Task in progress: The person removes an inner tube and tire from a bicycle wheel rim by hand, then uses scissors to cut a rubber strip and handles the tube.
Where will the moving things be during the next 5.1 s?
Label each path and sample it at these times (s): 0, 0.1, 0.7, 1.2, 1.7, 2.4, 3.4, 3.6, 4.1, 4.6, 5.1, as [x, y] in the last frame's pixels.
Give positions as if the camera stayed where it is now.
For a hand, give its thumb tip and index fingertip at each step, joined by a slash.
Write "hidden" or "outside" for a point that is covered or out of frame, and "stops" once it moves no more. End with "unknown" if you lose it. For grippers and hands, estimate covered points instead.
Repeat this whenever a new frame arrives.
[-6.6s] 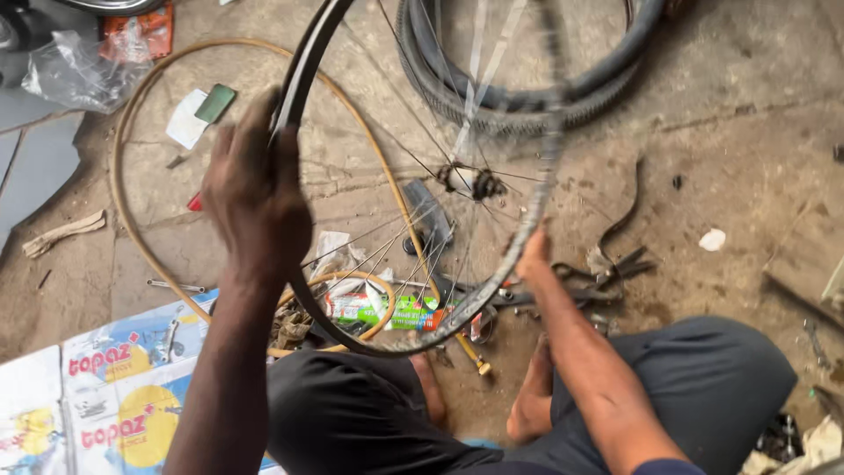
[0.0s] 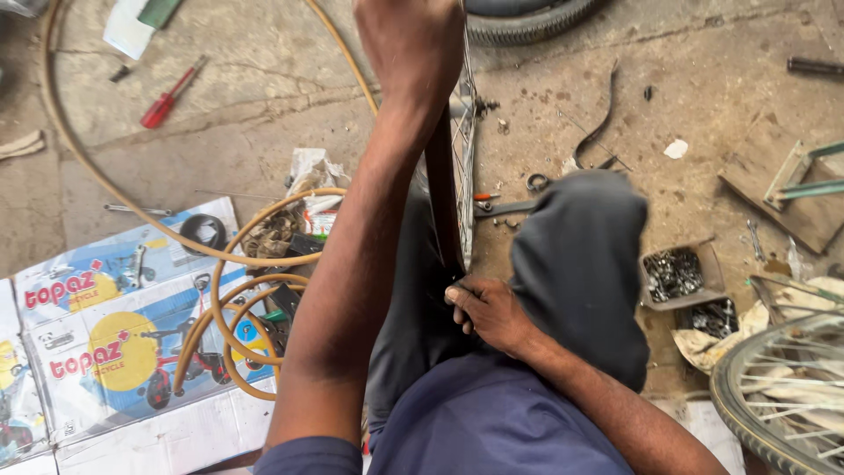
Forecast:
bare spoked bicycle wheel rim: [459, 119] [453, 115] [426, 119] [431, 119] [430, 118] [343, 159] [339, 152] stops
long black rubber strip: [508, 208] [497, 210] [358, 11] [392, 62] [434, 159] [498, 220] [562, 144] [437, 217] [497, 154] [491, 158] [481, 184]
left hand: outside/[435, 7] outside [353, 35]/[351, 54] [411, 112]/[413, 141] [465, 243]/[449, 267] [179, 171]/[189, 178] [219, 88]/[221, 84] [378, 110]/[401, 125] [487, 170]/[488, 139] [481, 161]/[491, 160] [479, 172]/[488, 153]
right hand: [452, 293]/[452, 308] [451, 289]/[454, 307] [448, 294]/[457, 309] [454, 291]/[457, 307] [471, 228]/[472, 256] [585, 182]/[564, 198] [761, 143]/[766, 137] [654, 135]/[660, 115] [505, 160]/[503, 140] [505, 158]/[505, 147] [509, 161]/[500, 150]

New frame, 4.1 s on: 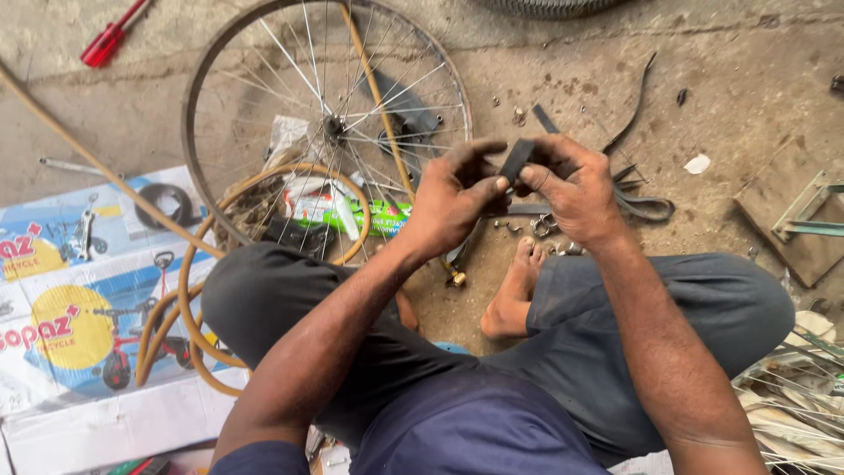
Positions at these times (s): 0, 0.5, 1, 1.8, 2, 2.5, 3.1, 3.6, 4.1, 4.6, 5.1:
long black rubber strip: [516, 161] [510, 167] [496, 192] [508, 206] [506, 198] [512, 192] [516, 189] [518, 189] [511, 223] [521, 188] [494, 116]
left hand: [505, 180]/[508, 144] [499, 169]/[509, 167] [496, 180]/[506, 158] [505, 181]/[510, 182] [507, 183]/[511, 184] [506, 176]/[517, 177] [513, 181]/[519, 177] [512, 179]/[519, 168] [504, 158]/[516, 146] [486, 146]/[494, 134] [491, 141]/[497, 130]
right hand: [523, 168]/[522, 145] [525, 169]/[526, 156] [530, 172]/[521, 160] [526, 179]/[524, 174] [532, 176]/[520, 177] [531, 176]/[526, 176] [527, 184]/[526, 180] [539, 178]/[537, 174] [695, 199]/[689, 207] [635, 144]/[629, 138] [551, 172]/[562, 164]

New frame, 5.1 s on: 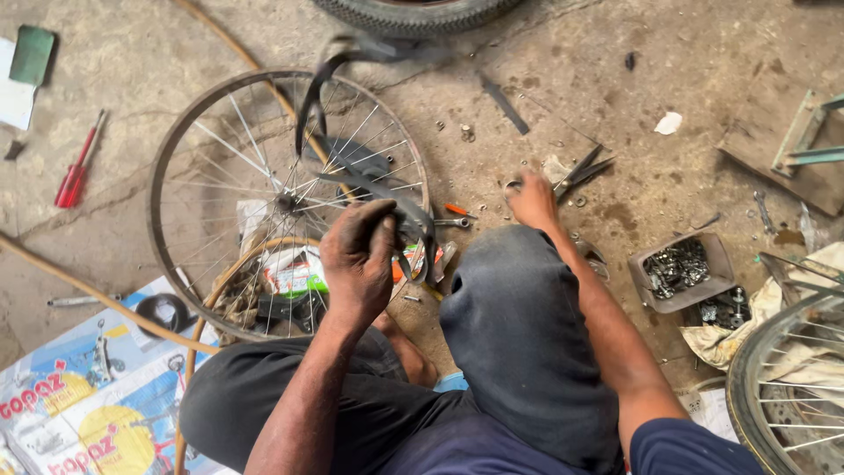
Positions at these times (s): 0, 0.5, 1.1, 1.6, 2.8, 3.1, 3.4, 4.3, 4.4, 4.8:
long black rubber strip: [382, 191] [375, 186] [336, 199] [362, 235] [385, 246] [401, 258] [437, 272] [398, 210] [394, 201] [375, 223]
large metal scissors: [570, 181] [568, 186] [644, 160] [370, 335] [340, 361] [381, 288] [396, 267] [460, 206] [445, 223] [336, 324]
left hand: [387, 217]/[391, 203] [399, 221]/[401, 208] [287, 197]/[286, 180] [349, 220]/[351, 200] [377, 229]/[381, 213] [408, 250]/[406, 235] [443, 289]/[442, 260] [432, 249]/[425, 233] [427, 239]/[419, 224] [368, 225]/[364, 209]
right hand: [505, 186]/[515, 173] [530, 202]/[553, 197] [668, 170]/[639, 162] [453, 340]/[463, 236] [428, 357]/[429, 255] [439, 284]/[449, 213] [459, 272]/[474, 191] [488, 168]/[479, 169] [486, 186]/[477, 174] [438, 312]/[427, 231]

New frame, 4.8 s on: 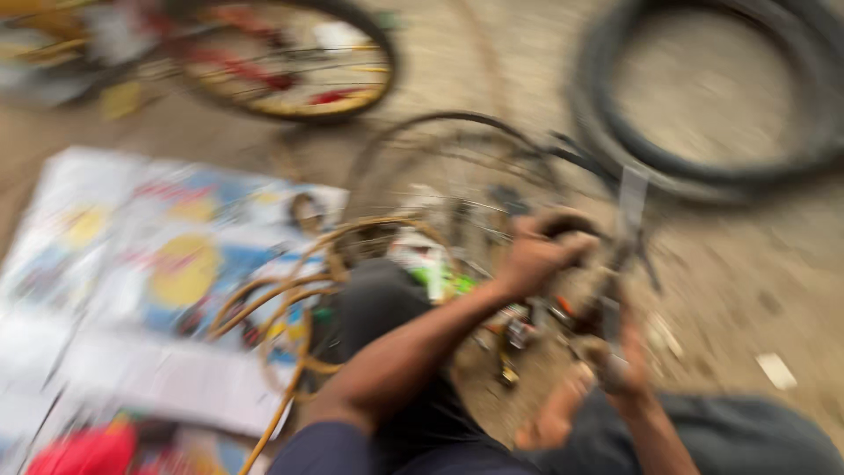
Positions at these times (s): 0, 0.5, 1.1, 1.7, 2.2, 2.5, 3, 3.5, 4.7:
long black rubber strip: [593, 244] [576, 267] [567, 276] [596, 297] [561, 272] [697, 296] [605, 260] [673, 286] [662, 253]
large metal scissors: [617, 270] [588, 297] [586, 291] [645, 266] outside outside [641, 205] outside outside
left hand: [590, 241]/[592, 230] [585, 248]/[590, 236] [579, 246]/[585, 240] [598, 284]/[603, 277] [550, 310]/[567, 295] [516, 227]/[519, 218] [599, 270]/[608, 241] [563, 274]/[554, 270] [604, 268]/[616, 277]
right hand: [591, 340]/[607, 281] [555, 361]/[598, 281] [552, 363]/[590, 289] [588, 322]/[647, 273] outside outside [624, 282]/[651, 219] outside outside

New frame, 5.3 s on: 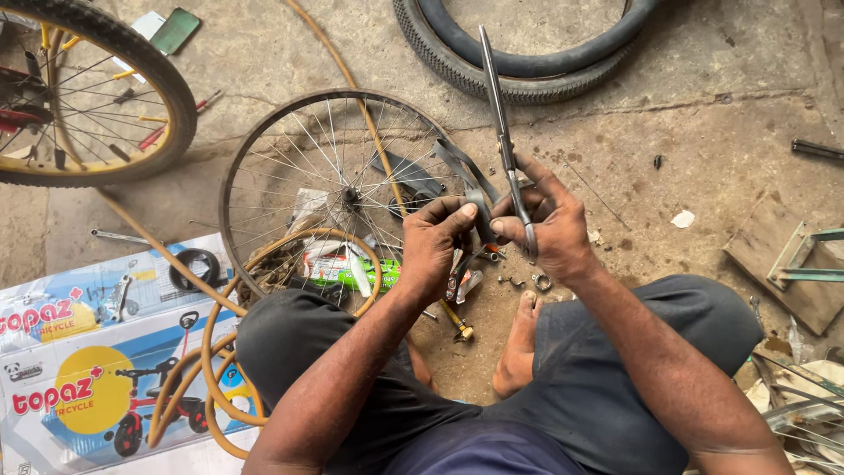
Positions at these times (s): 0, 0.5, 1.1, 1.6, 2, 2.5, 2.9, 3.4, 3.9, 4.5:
long black rubber strip: [480, 214] [486, 202] [488, 216] [485, 216] [484, 211] [465, 207] [451, 199] [457, 213] [454, 212] [454, 244]
large metal scissors: [506, 148] [513, 135] [514, 133] [512, 136] [491, 174] [478, 160] [492, 202] [473, 200] [474, 211] [757, 259]
left hand: [473, 208]/[478, 207] [485, 218]/[476, 196] [478, 218]/[483, 211] [478, 214]/[481, 212] [477, 217]/[478, 207] [458, 198]/[460, 193] [440, 187]/[446, 179] [441, 190]/[444, 183] [440, 187]/[445, 182] [390, 171]/[422, 164]
right hand: [496, 229]/[511, 157] [503, 223]/[516, 147] [499, 220]/[518, 139] [494, 218]/[521, 140] [483, 221]/[517, 180] [469, 238]/[499, 165] [480, 277]/[495, 185] [478, 287]/[488, 187] [472, 275]/[486, 202] [722, 252]/[744, 236]

